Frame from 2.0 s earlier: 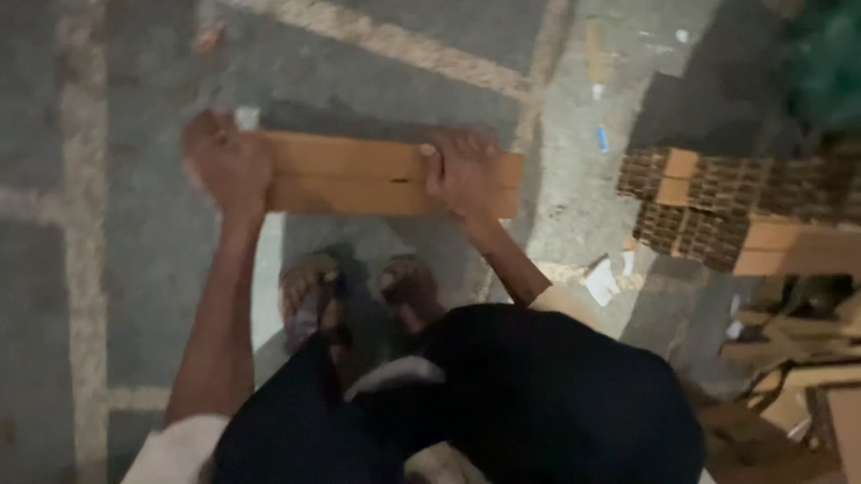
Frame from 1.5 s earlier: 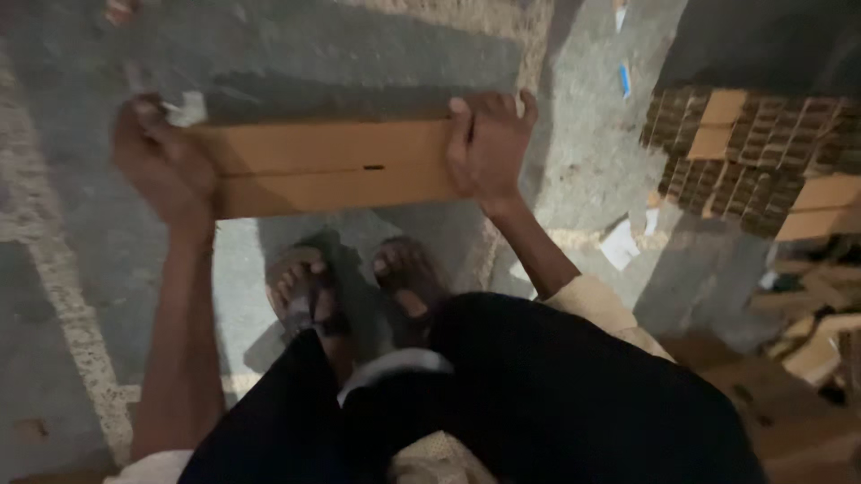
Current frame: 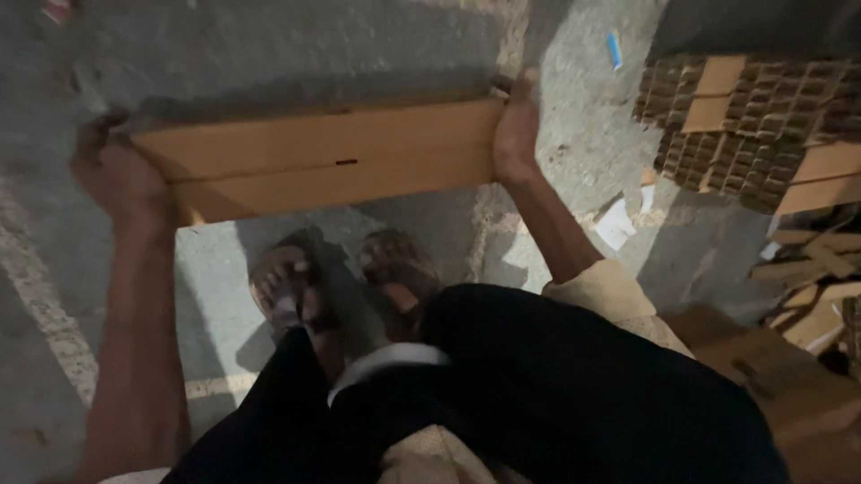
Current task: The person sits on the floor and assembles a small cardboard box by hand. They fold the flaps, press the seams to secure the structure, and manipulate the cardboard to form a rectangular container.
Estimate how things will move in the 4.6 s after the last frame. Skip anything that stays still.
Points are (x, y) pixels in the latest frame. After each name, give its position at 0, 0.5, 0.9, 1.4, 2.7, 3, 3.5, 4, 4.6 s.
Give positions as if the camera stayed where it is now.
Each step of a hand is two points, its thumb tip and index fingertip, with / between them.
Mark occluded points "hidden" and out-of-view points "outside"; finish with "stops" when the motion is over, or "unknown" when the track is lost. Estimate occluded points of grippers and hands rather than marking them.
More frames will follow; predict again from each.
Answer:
long brown folded cardboard box: (330, 161) (329, 167) (329, 168) (335, 166) (320, 59) (320, 50) (315, 48) (304, 64) (316, 62)
left hand: (109, 138)/(120, 116) (354, 217)/(300, 115) (338, 189)/(296, 119) (325, 199)/(305, 121) (307, 117)/outside (298, 104)/outside (298, 106)/outside (299, 119)/outside (311, 119)/outside
right hand: (531, 76)/(494, 80) (366, 195)/(371, 108) (382, 197)/(372, 110) (371, 191)/(355, 112) (376, 109)/outside (366, 108)/outside (397, 98)/outside (402, 100)/outside (449, 98)/outside

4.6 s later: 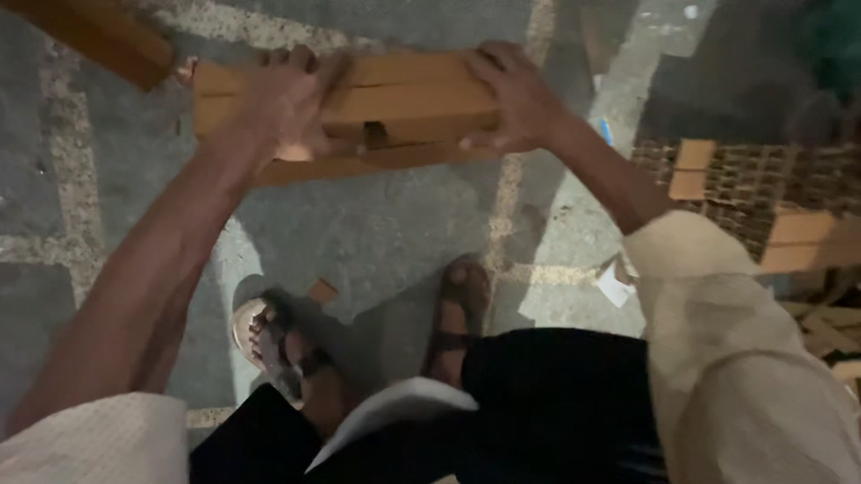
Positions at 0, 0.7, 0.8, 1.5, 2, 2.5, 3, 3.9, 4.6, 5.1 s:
long brown folded cardboard box: (363, 113) (360, 140) (361, 150) (367, 151) (357, 149) (369, 152) (358, 155) (352, 156) (344, 154) (362, 135)
left hand: (354, 156)/(341, 54) (355, 186)/(345, 98) (352, 193)/(344, 102) (349, 203)/(344, 110) (299, 200)/(257, 114) (292, 198)/(265, 105) (288, 198)/(255, 115) (265, 201)/(217, 122) (265, 210)/(210, 127) (345, 214)/(287, 106)
right hand: (468, 146)/(467, 55) (485, 172)/(470, 96) (468, 180)/(459, 99) (379, 189)/(356, 108) (370, 181)/(357, 105) (320, 196)/(290, 107) (316, 191)/(273, 115) (278, 215)/(259, 106) (276, 198)/(273, 111) (399, 108)/(408, 103)

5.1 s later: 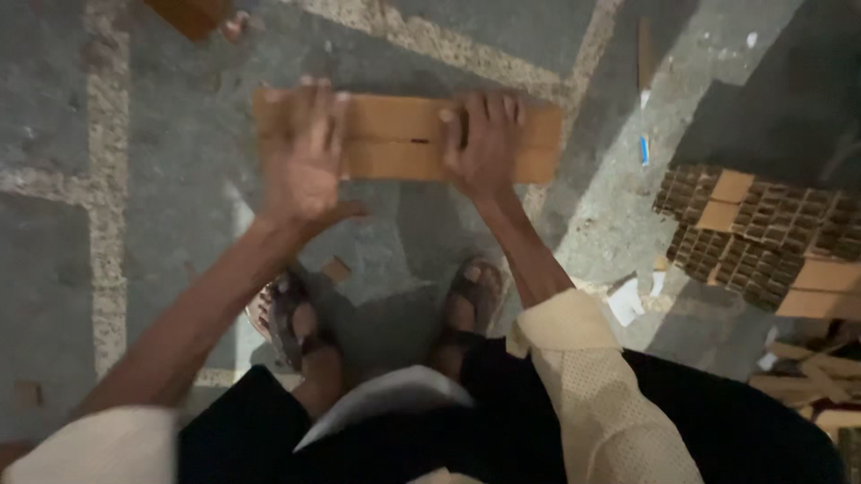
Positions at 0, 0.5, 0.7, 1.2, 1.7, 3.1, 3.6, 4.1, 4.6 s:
long brown folded cardboard box: (408, 137) (399, 194) (398, 202) (405, 199) (405, 205) (399, 201) stops
left hand: (378, 213)/(340, 99) (408, 232)/(392, 151) (418, 235)/(392, 160) (427, 234)/(402, 156) (422, 241)/(397, 162) (422, 234)/(393, 161) (409, 215)/(395, 151) (409, 232)/(395, 154) (407, 238)/(395, 159)
right hand: (450, 116)/(459, 112) (445, 163)/(454, 166) (445, 168)/(450, 174) (483, 178)/(490, 175) (508, 178)/(509, 180) (581, 187)/(547, 193) (471, 171)/(487, 145) (460, 160)/(475, 149) (426, 155)/(442, 137)

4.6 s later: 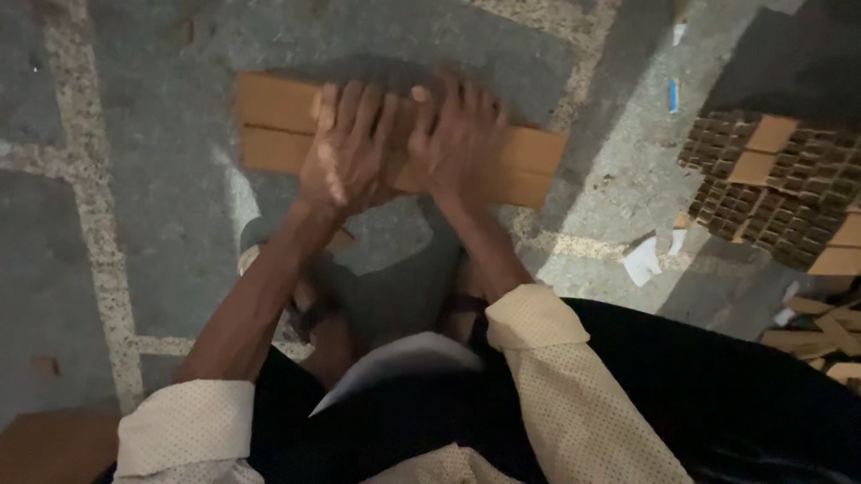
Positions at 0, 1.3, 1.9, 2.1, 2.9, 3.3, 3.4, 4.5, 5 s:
left hand: (407, 188)/(389, 97) (397, 174)/(394, 102) (409, 172)/(387, 107) (406, 94)/(381, 69) (351, 80)/(295, 40) (310, 69)/(252, 21) (267, 75)/(236, 62) (260, 26)/(184, 5) (386, 75)/(330, 24)
right hand: (425, 91)/(443, 69) (401, 112)/(417, 103) (412, 116)/(418, 107) (409, 113)/(414, 109) (407, 111)/(417, 109) (403, 111)/(418, 104) (412, 111)/(425, 108) (410, 108)/(420, 106) (415, 119)/(421, 113)

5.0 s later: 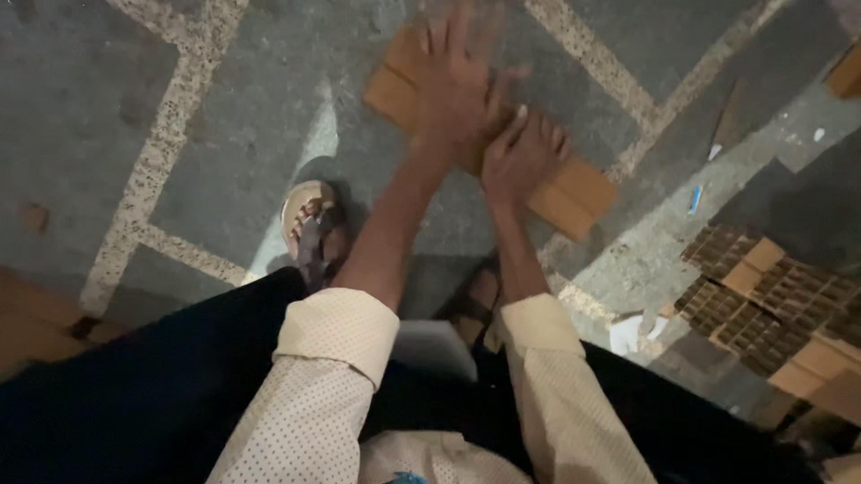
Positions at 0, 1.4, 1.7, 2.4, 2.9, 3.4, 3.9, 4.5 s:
left hand: (520, 64)/(498, 5) (533, 75)/(529, 33) (525, 60)/(523, 28) (369, 60)/(353, 86) (452, 105)/(402, 34) (478, 187)/(534, 125) (490, 181)/(522, 139) (481, 171)/(519, 133)
right hand: (522, 111)/(520, 113) (600, 150)/(611, 144) (620, 163)/(626, 153) (642, 187)/(598, 177) (639, 159)/(635, 156) (565, 74)/(570, 63) (571, 84)/(587, 64) (613, 110)/(611, 104)

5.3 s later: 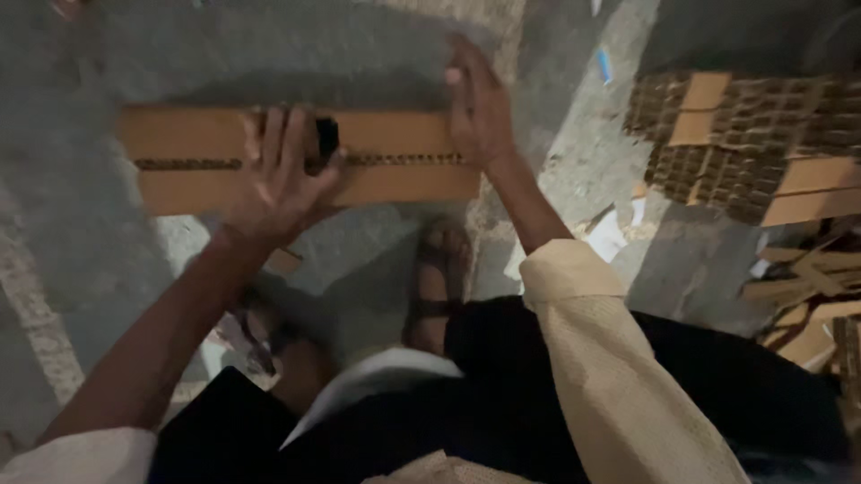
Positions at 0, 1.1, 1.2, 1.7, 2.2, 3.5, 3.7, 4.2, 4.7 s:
long brown folded cardboard box: (307, 160) (308, 160) (297, 151) (319, 151) (291, 171) (325, 160) (319, 160) (312, 165) (316, 156)
left hand: (345, 196)/(345, 149) (328, 181)/(335, 151) (336, 184)/(334, 147) (348, 199)/(342, 158) (347, 172)/(331, 136) (347, 190)/(341, 140) (351, 194)/(352, 150) (302, 223)/(295, 172) (173, 141)/(174, 140)
right hand: (460, 76)/(458, 38) (381, 94)/(396, 40) (382, 80)/(395, 22) (318, 45)/(328, 17) (61, 109)/(24, 30) (150, 95)/(149, 38) (155, 98)/(132, 35) (254, 125)/(252, 60) (299, 157)/(272, 107)

